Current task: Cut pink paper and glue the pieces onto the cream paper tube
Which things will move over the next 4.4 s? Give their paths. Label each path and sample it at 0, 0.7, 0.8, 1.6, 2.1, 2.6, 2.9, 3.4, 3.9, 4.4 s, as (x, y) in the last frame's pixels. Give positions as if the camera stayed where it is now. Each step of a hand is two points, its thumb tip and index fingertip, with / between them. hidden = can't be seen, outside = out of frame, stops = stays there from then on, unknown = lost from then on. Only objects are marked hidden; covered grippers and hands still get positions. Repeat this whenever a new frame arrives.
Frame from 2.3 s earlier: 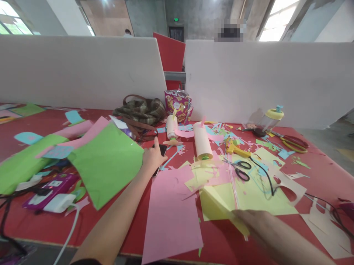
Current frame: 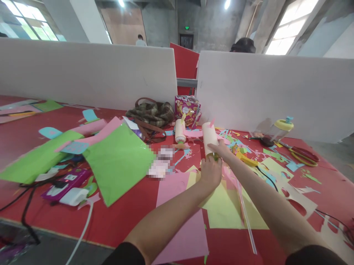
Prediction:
small yellow paper sheet: (202, 188) (202, 188) (202, 188) (204, 193) (205, 191) (204, 195) (207, 203) (211, 207) stops
left hand: (218, 166)/(218, 161) (218, 165)/(219, 154) (217, 168)/(218, 155) (206, 191)/(202, 181) (196, 178)/(198, 182) (193, 183)/(200, 183) (196, 192)/(202, 190) (210, 206)/(210, 192) stops
right hand: (209, 145)/(217, 140) (213, 140)/(217, 136) (213, 142)/(220, 134) (253, 199)/(240, 191) (225, 184)/(223, 175) (210, 179)/(209, 164) (208, 176)/(204, 169) (205, 181)/(201, 179) (207, 183)/(200, 177) (206, 185)/(199, 177)

